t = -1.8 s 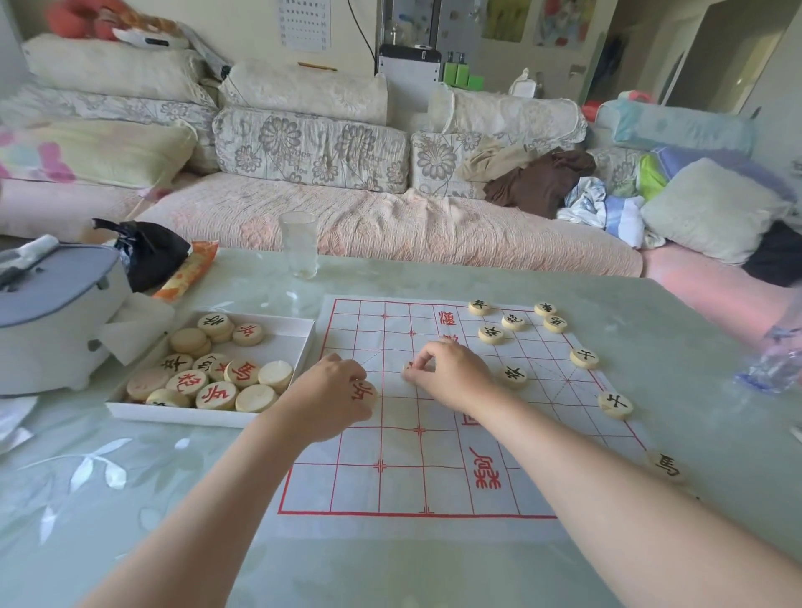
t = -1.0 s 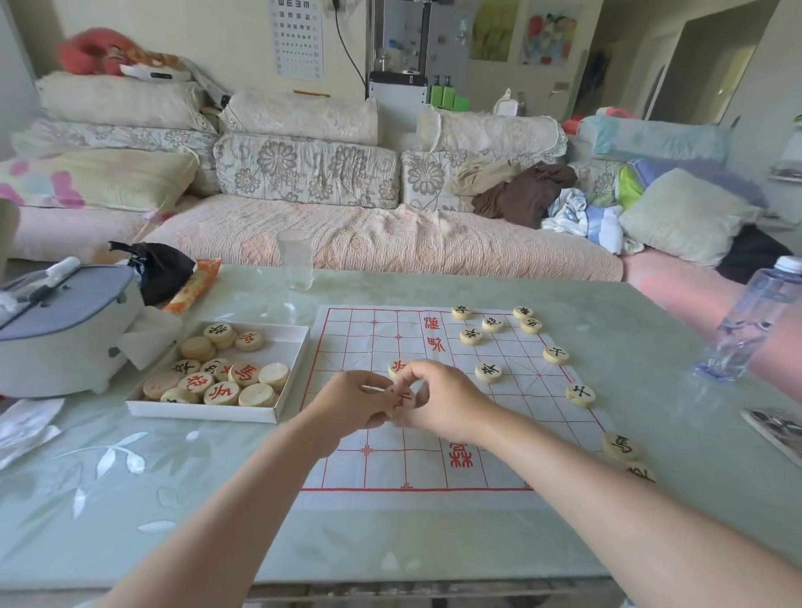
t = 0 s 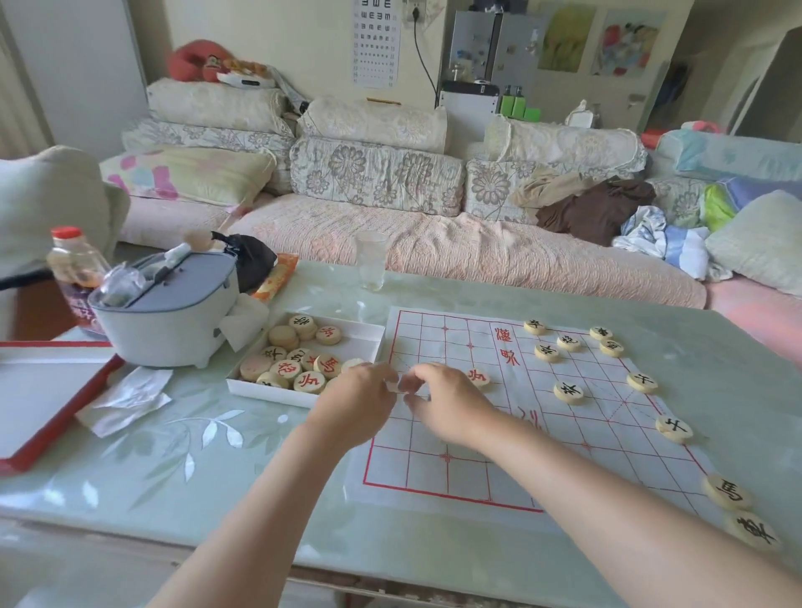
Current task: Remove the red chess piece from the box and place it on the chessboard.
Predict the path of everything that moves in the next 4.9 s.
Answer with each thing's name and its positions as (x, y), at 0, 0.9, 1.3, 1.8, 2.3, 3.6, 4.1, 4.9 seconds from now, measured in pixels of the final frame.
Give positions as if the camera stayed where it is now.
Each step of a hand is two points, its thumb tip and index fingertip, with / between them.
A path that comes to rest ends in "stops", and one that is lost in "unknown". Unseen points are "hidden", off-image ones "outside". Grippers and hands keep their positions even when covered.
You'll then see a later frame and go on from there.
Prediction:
red chariot chess piece: hidden (320, 331) (322, 333) (338, 337) (423, 321) hidden (400, 308) (400, 308)
red horse chess piece: hidden hidden (284, 339) (300, 342) (369, 330) (356, 314) (412, 315) hidden
left hand: (388, 386)/(397, 378) (307, 353)/(309, 331) (268, 334)/(276, 323) (284, 339)/(298, 319) (357, 321)/(364, 310) (353, 308)/(354, 310) (365, 354)/(362, 345) (282, 336)/(296, 331)
right hand: (407, 393)/(401, 390) (320, 352)/(320, 350) (323, 351)/(319, 335) (325, 349)/(327, 324) (413, 331)/(423, 314) (359, 326)/(358, 306) (402, 318)/(412, 313) (338, 320)/(328, 313)

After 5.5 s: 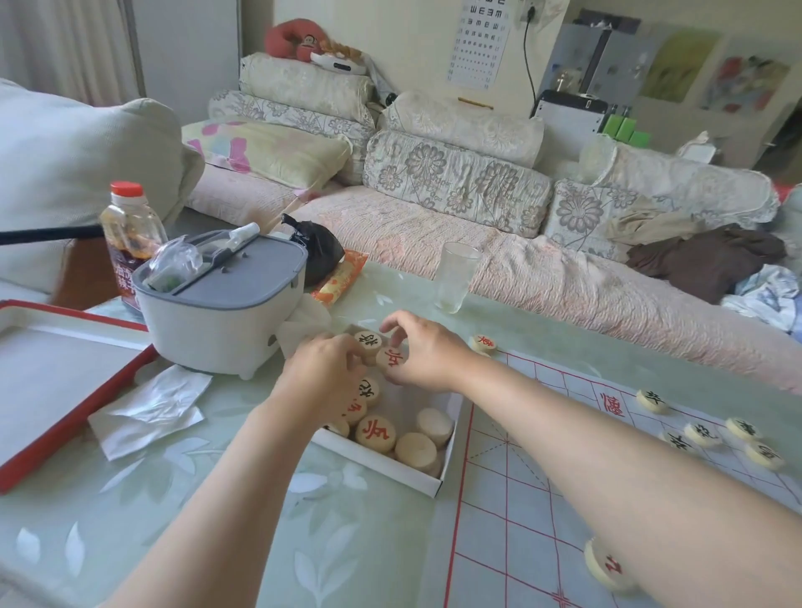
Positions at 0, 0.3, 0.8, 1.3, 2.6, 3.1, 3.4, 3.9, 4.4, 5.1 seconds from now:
red soldier chess piece: (392, 357) (380, 365) (354, 388) (436, 383) (542, 406) (579, 380) (570, 367) stops
red soldier chess piece: (375, 432) (375, 432) (374, 433) (504, 393) hidden (576, 414) stops
red soldier chess piece: (310, 394) (310, 394) (310, 394) (310, 394) (310, 394) (310, 394) (310, 394) (310, 394) (310, 394) (362, 400)
left hand: (360, 359)/(364, 349) (374, 350)/(373, 340) (336, 369)/(350, 354) (427, 365)/(435, 352) (563, 405)/(543, 402) (492, 399)/(500, 377) (467, 405)/(471, 389) (477, 396)/(479, 367) (390, 374)/(398, 350) (317, 387)/(334, 363)
right hand: (384, 369)/(382, 329) (371, 379)/(372, 338) (392, 446)/(367, 424) (493, 400)/(504, 393) (545, 426)/(540, 399) (572, 386)/(583, 379) (562, 372)/(573, 364) (555, 357)/(555, 354) (421, 378)/(414, 371) (350, 412)/(341, 378)

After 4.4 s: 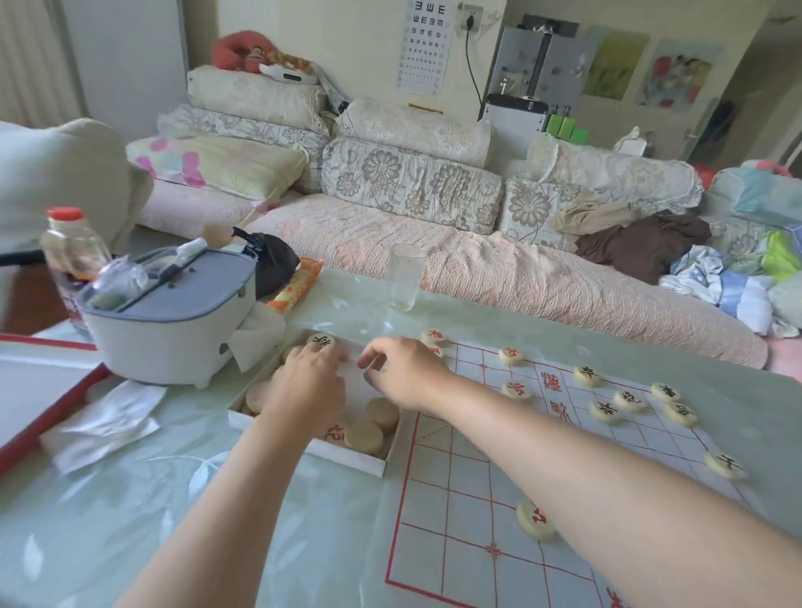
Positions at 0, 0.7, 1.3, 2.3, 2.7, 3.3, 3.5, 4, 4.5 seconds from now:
red cannon chess piece: (304, 400) (313, 394) (422, 402) (514, 434) (494, 361) (486, 365) stops
red soldier chess piece: (259, 396) (308, 395) (356, 394) (463, 461) (447, 412) (454, 405) (471, 409) (521, 461) (551, 558)
left hand: (336, 370)/(344, 348) (266, 388)/(284, 364) (350, 380)/(368, 372) (473, 491)/(478, 449) (453, 431)/(458, 394) (460, 421)/(464, 383) (480, 430)/(484, 390) (552, 483)/(533, 449) (529, 524)/(532, 508)
right hand: (366, 371)/(360, 366) (299, 408)/(290, 378) (410, 427)/(417, 400) (503, 445)/(519, 435) (486, 366)/(495, 359) (491, 358)/(487, 357) (486, 377)/(479, 381) (550, 457)/(549, 450) (556, 593)/(563, 552)

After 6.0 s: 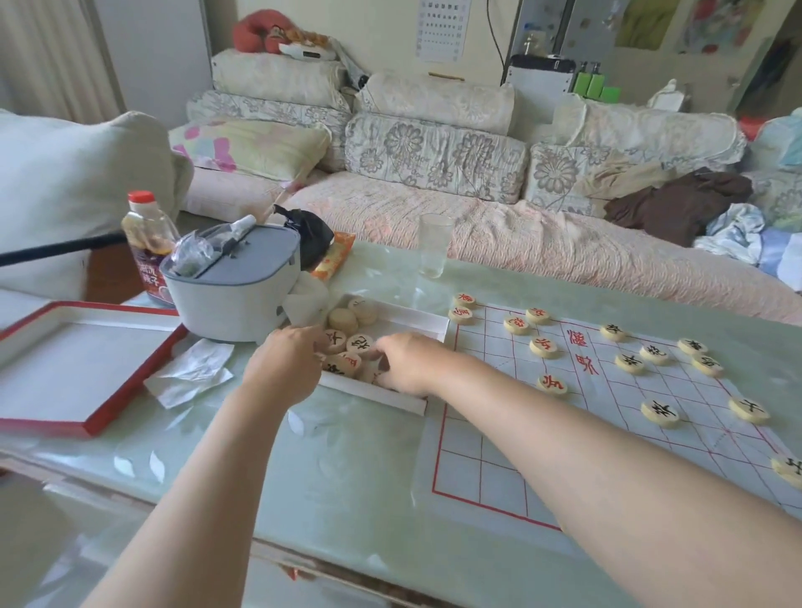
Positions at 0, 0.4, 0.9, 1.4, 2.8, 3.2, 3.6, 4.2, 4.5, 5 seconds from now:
red cannon chess piece: hidden (374, 368) (393, 351) (508, 434) hidden hidden hidden (524, 469) stops
red chariot chess piece: hidden hidden hidden (466, 374) (438, 504) (441, 503) (440, 484) stops
red horse chess piece: (347, 361) (347, 361) (347, 361) (347, 361) (347, 361) (347, 361) (347, 361) (347, 361) (357, 353) (369, 330)
left hand: (307, 352)/(329, 343) (307, 354)/(327, 349) (322, 334)/(317, 332) (459, 358)/(469, 356) (425, 460)/(436, 464) (423, 475)/(436, 457) (416, 479)/(429, 455) (334, 350)/(346, 332) (327, 353)/(347, 339) (367, 329)/(360, 311)
right hand: (376, 376)/(366, 355) (364, 372)/(364, 356) (399, 339)/(392, 339) (507, 413)/(500, 411) (452, 476)/(439, 464) (439, 518)/(435, 481) (436, 500)/(436, 474) (392, 361)/(376, 356) (345, 366)/(338, 350) (363, 354)/(361, 322)

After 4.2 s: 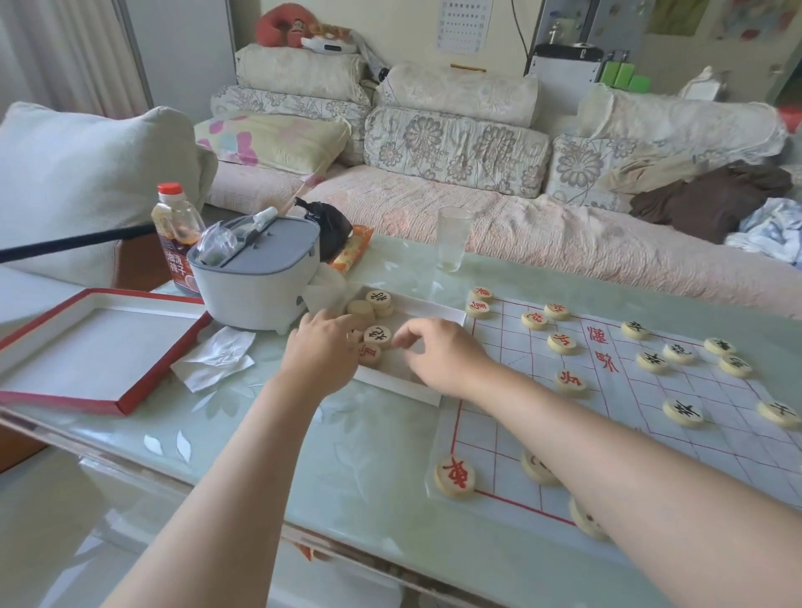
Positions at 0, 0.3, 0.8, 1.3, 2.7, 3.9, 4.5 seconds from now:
red horse chess piece: (368, 353) (374, 343) (386, 321) (386, 342) (508, 369) (494, 400) (462, 436)
black elephant chess piece: hidden hidden hidden (433, 351) (543, 355) hidden (551, 397)
left hand: (351, 340)/(364, 323) (344, 343)/(364, 330) (384, 320)/(378, 302) (375, 333)/(393, 312) (501, 359)/(521, 350) (473, 370)/(478, 374) (475, 464)/(474, 425)
right hand: (409, 352)/(393, 347) (362, 356)/(356, 340) (380, 345)/(378, 314) (431, 354)/(419, 336) (523, 355)/(530, 340) (488, 417)/(490, 381) (481, 434)/(464, 426)

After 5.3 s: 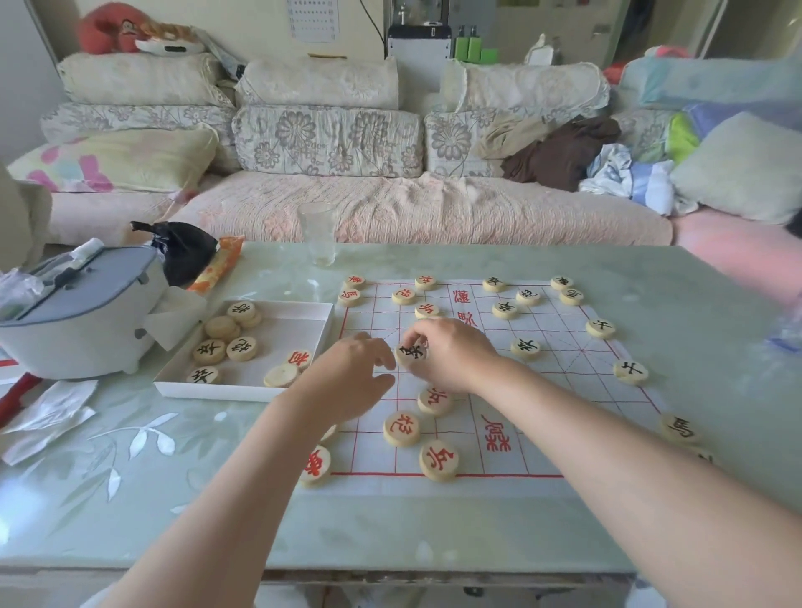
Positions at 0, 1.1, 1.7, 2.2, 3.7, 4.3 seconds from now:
black elephant chess piece: (412, 352) (669, 393) (662, 395) (655, 397) stops
red elephant chess piece: (298, 360) (298, 360) (298, 360) hidden (369, 338) (402, 367)
red general chess piece: (281, 375) (281, 375) (281, 375) hidden (341, 358) (376, 389)
left hand: (393, 372)/(397, 362) (589, 416)/(585, 389) (554, 380)/(553, 362) (344, 345)/(354, 340) (332, 362)/(348, 356) (362, 394)/(386, 365)
right hand: (402, 354)/(404, 347) (657, 398)/(674, 392) (579, 356)/(573, 359) (374, 362)/(364, 356) (358, 343)/(362, 319) (399, 368)/(389, 348)

